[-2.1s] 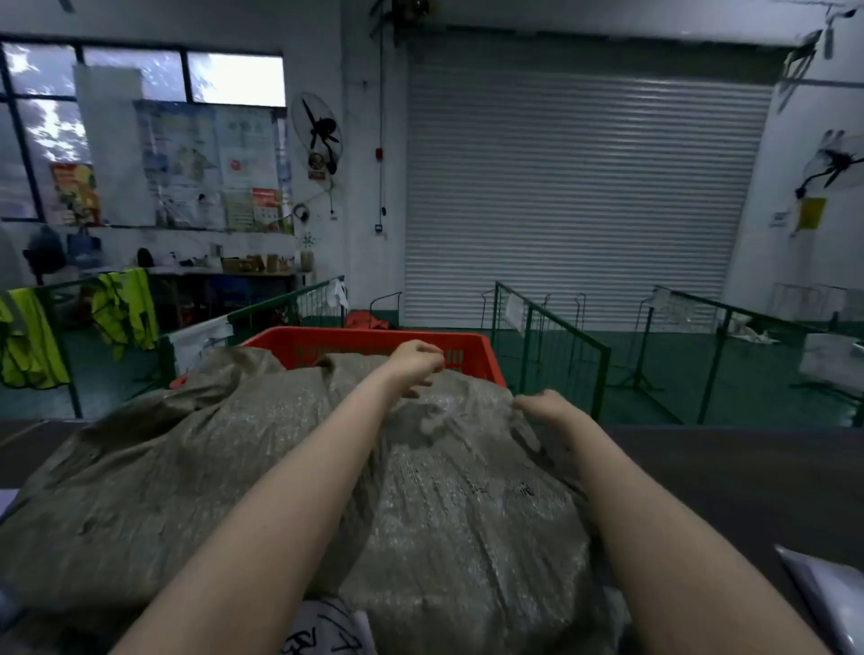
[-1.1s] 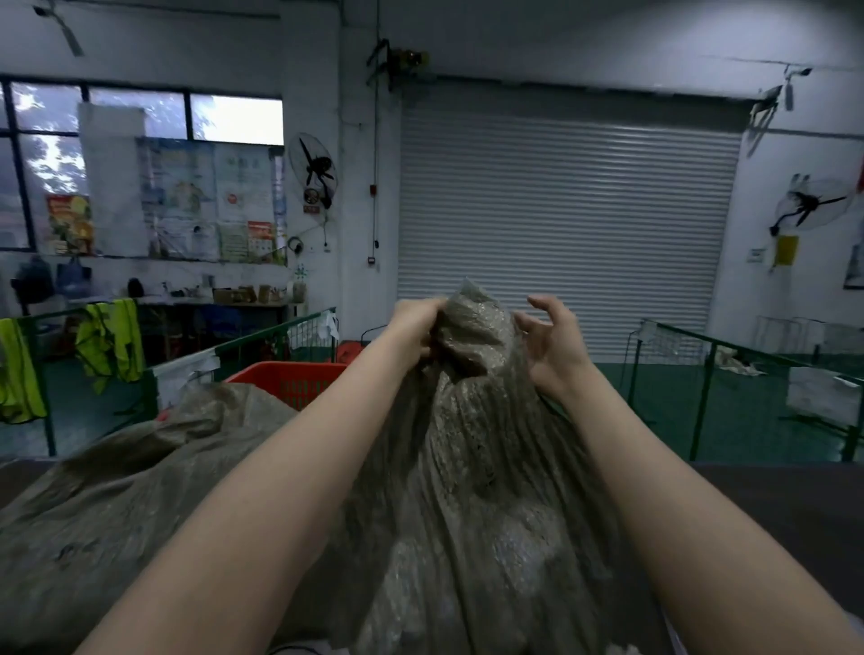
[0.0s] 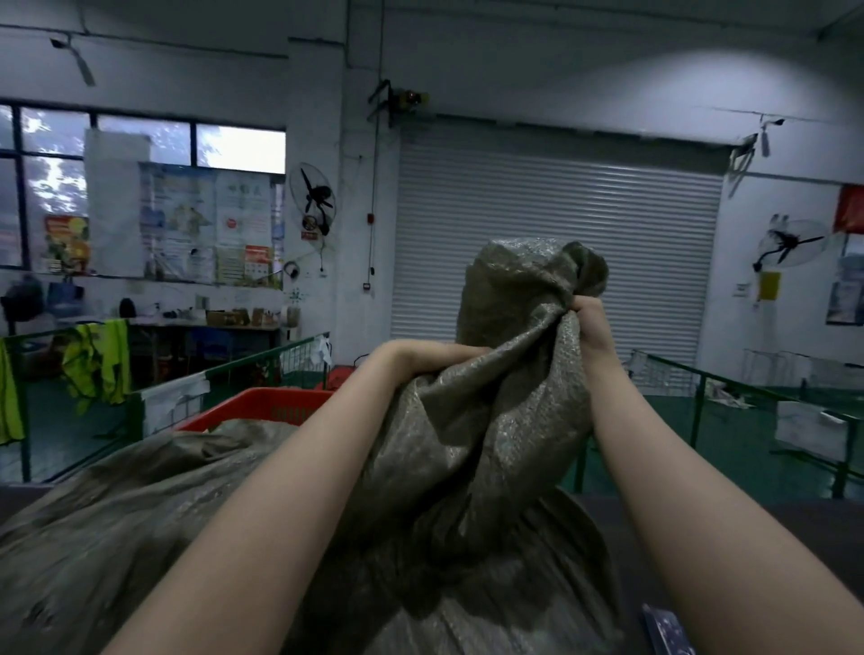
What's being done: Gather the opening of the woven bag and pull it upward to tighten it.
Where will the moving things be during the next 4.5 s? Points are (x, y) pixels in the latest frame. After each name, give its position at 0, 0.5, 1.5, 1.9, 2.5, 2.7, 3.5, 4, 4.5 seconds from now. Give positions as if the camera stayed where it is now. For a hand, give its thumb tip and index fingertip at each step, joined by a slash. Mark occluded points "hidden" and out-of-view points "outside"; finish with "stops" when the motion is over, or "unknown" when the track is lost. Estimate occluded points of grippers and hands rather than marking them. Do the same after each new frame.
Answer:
gray-green woven bag: (432, 506) (439, 493) (437, 473) (437, 467) (429, 471) (425, 465) (434, 408) (381, 375) (371, 360)
left hand: (500, 355)/(492, 388) (455, 269)/(447, 259) (488, 297)/(472, 314) (439, 231)/(418, 212) (426, 235)/(392, 219) (450, 265)/(414, 281) (459, 187)/(463, 190) (401, 213)/(381, 248) (340, 205)/(335, 189)
right hand: (540, 299)/(526, 311) (537, 344)/(529, 341) (509, 286)/(504, 286) (485, 284)/(467, 287) (486, 314)/(485, 294) (477, 326)/(476, 312) (433, 222)/(420, 222) (385, 167)/(365, 176) (388, 144)/(374, 150)

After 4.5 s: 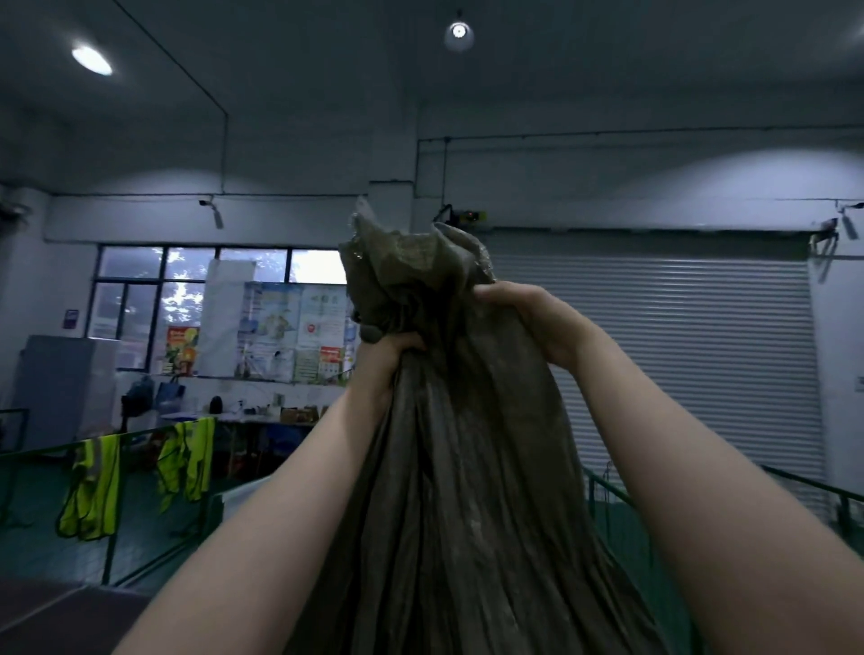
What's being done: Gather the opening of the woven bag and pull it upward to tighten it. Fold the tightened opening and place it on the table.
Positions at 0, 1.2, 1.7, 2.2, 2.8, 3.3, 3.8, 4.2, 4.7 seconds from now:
gray-green woven bag: (459, 493) (453, 573) (418, 644) outside outside outside outside outside outside
left hand: (431, 345)/(424, 327) (469, 350)/(439, 336) (435, 399)/(410, 388) (448, 552)/(425, 530) (434, 556)/(409, 558) (451, 593)/(415, 588) (438, 573)/(406, 573) (483, 611)/(446, 556) outside
right hand: (474, 295)/(461, 300) (481, 417)/(469, 425) (415, 457)/(417, 459) (383, 473)/(391, 476) (408, 636)/(418, 601) (394, 652)/(386, 625) outside outside outside

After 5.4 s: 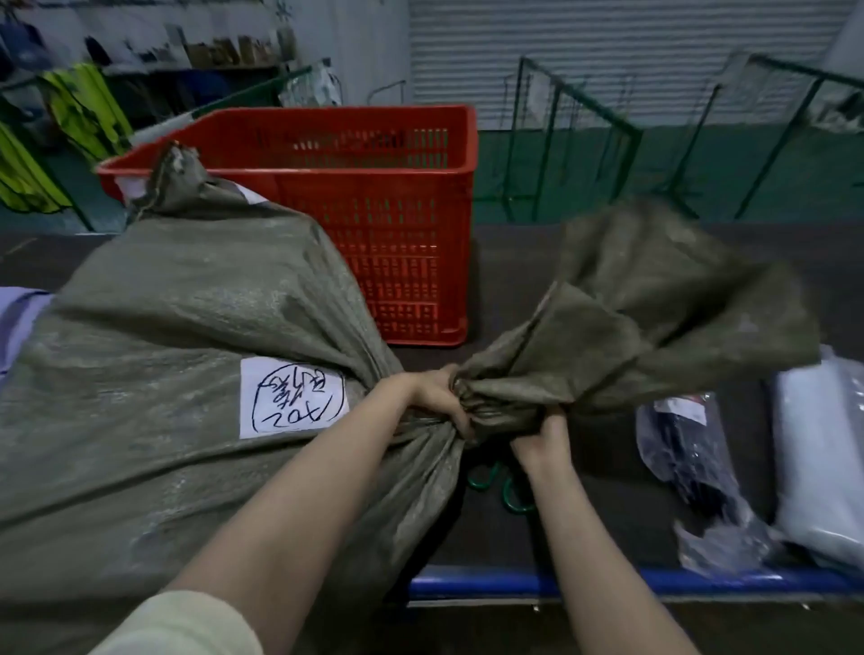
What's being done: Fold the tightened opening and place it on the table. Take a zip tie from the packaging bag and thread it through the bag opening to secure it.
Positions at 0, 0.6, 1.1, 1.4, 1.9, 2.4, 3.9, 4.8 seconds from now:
gray-green woven bag: (243, 392) (310, 365) (350, 371) (333, 362) (340, 361) (381, 395) (381, 395) (267, 367)
black zip tie: hidden hidden hidden hidden hidden hidden (604, 381) (515, 558)
clear packet of black zip ties: (691, 459) (691, 459) (691, 459) (691, 459) (691, 459) (784, 443) (688, 425) (688, 425)
left hand: (474, 442)/(466, 386) (548, 395)/(560, 331) (542, 434)/(543, 378) (540, 434)/(541, 379) (547, 434)/(554, 352) (691, 472)/(689, 452) (600, 423)/(606, 439) (436, 384)/(436, 361)
right hand: (531, 386)/(511, 378) (548, 374)/(544, 364) (620, 407)/(614, 432) (603, 310)/(642, 296) (647, 309)/(668, 303) (730, 434)/(720, 429) (598, 392)/(585, 405) (490, 496)/(487, 516)

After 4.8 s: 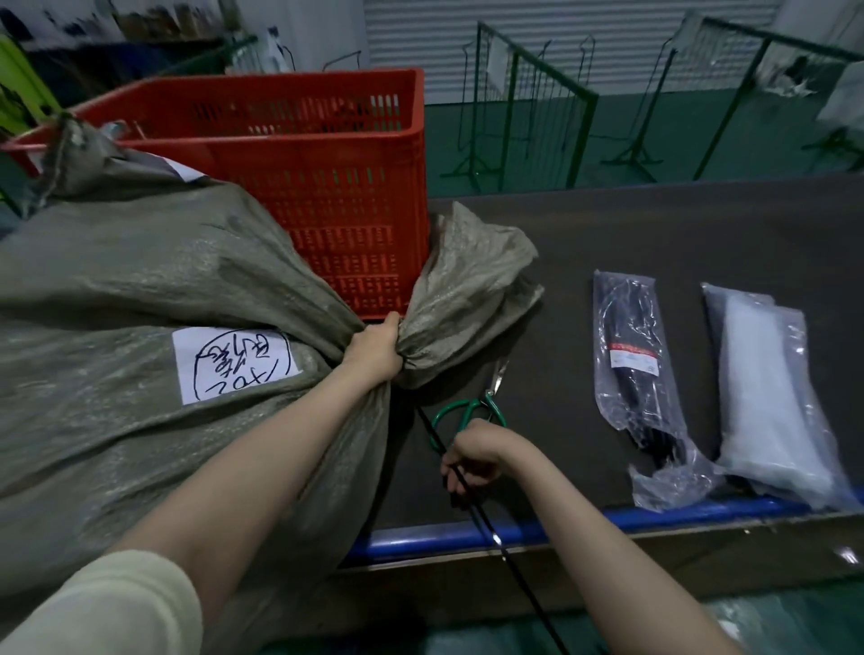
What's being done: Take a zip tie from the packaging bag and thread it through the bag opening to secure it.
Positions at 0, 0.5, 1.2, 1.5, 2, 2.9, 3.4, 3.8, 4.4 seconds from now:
gray-green woven bag: (216, 344) (157, 368) (143, 360) (162, 351) stops
black zip tie: (479, 511) (407, 453) (412, 443) (417, 428) (418, 387) (418, 392) (423, 375) (422, 372) (423, 383)
left hand: (396, 353)/(396, 331) (394, 349)/(390, 313) (392, 307)/(397, 317) (371, 296)/(369, 289) (406, 299)/(407, 321) (420, 326)/(396, 339) (426, 364)/(403, 367) (424, 367)/(401, 369) (425, 381)/(411, 380)
right hand: (454, 456)/(451, 475) (388, 386)/(378, 390) (408, 392)/(396, 379) (416, 420)/(406, 416) (421, 410)/(399, 394) (411, 400)/(400, 410) (419, 383)/(403, 384) (419, 376)/(403, 385) (413, 382)/(401, 388)

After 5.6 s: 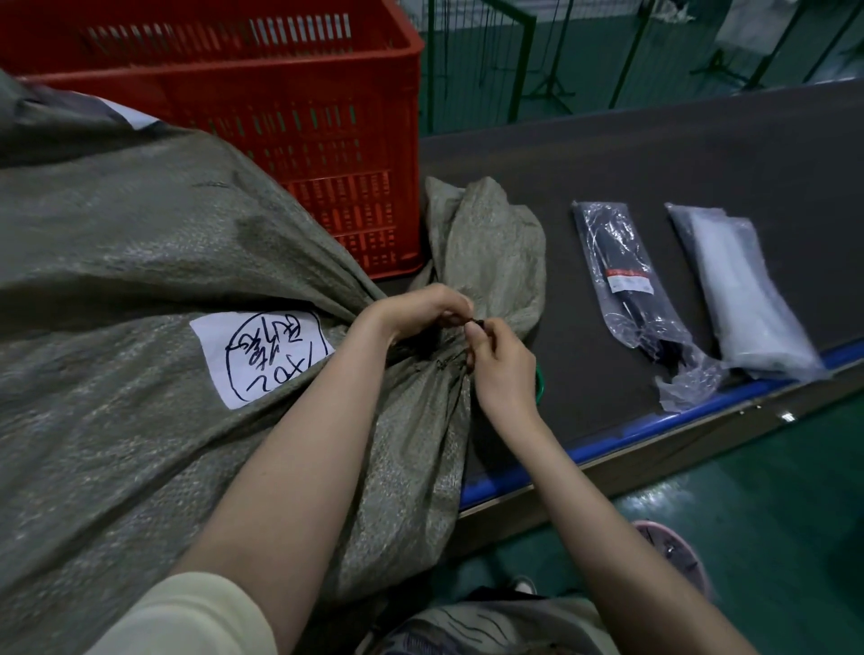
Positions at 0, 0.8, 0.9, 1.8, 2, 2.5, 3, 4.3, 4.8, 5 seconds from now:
gray-green woven bag: (209, 344) (209, 344) (209, 344) (209, 344) (209, 344) (209, 344) (209, 344) (186, 349) stops
black zip tie: (475, 323) (480, 328) (478, 330) (477, 334) (478, 345) (477, 335) (479, 336) (438, 339) stops
left hand: (471, 320)/(456, 319) (471, 316)/(454, 317) (470, 320)/(455, 321) (481, 333)/(473, 340) (480, 340)/(483, 340) (476, 340)/(486, 337) (466, 335)/(475, 334) (417, 352)/(424, 335) (411, 355)/(419, 340) (411, 355)/(419, 339)
right hand: (473, 319)/(467, 331) (471, 336)/(462, 343) (470, 340)/(461, 345) (471, 339)/(458, 341) (481, 342)/(478, 346) (483, 328)/(479, 353) (491, 336)/(494, 356) (450, 336)/(464, 352) (455, 335)/(472, 354) (455, 335)/(473, 354)

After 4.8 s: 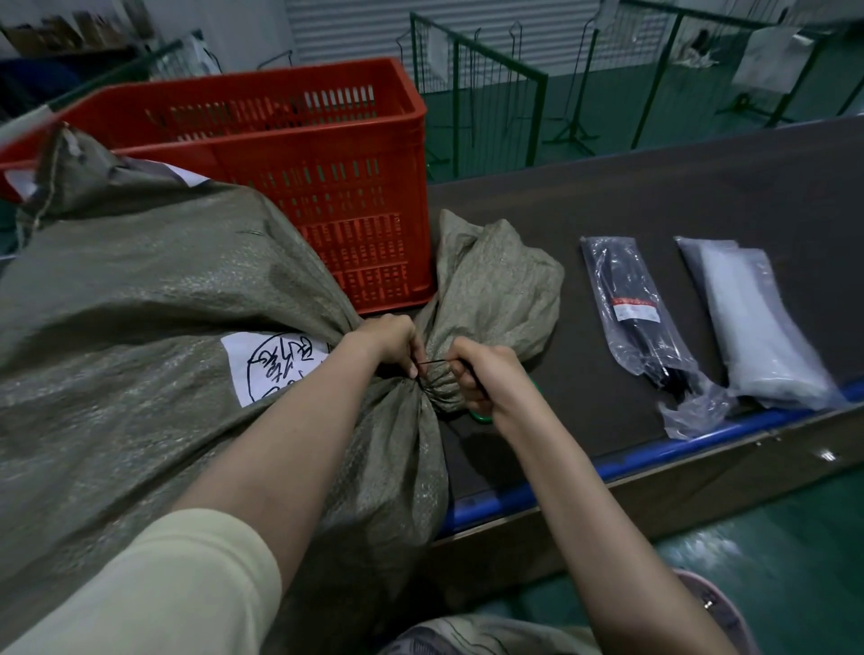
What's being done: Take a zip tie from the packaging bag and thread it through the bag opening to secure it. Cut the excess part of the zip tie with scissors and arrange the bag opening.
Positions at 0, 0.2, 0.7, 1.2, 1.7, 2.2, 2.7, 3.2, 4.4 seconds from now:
black zip tie: (437, 361) (439, 360) (444, 351) (448, 319) (425, 342) (419, 333) (414, 289) (424, 300) (549, 337)
green-handled scissors: (483, 413) (483, 413) (483, 413) (498, 398) (532, 393) (530, 359) (489, 360) (472, 359) (597, 390)
left hand: (416, 377)/(424, 363) (415, 377)/(424, 362) (420, 377)/(425, 367) (453, 369)/(457, 364) (427, 357)/(448, 361) (432, 338)/(419, 338) (430, 328)/(413, 328) (435, 330)/(428, 331) (555, 357)/(538, 374)
right hand: (446, 354)/(458, 370) (447, 354)/(458, 369) (456, 342)/(471, 357) (497, 390)/(526, 392) (536, 405)/(551, 404) (514, 370)/(537, 384) (470, 382)/(487, 355) (448, 381)/(468, 359) (583, 393)/(608, 405)

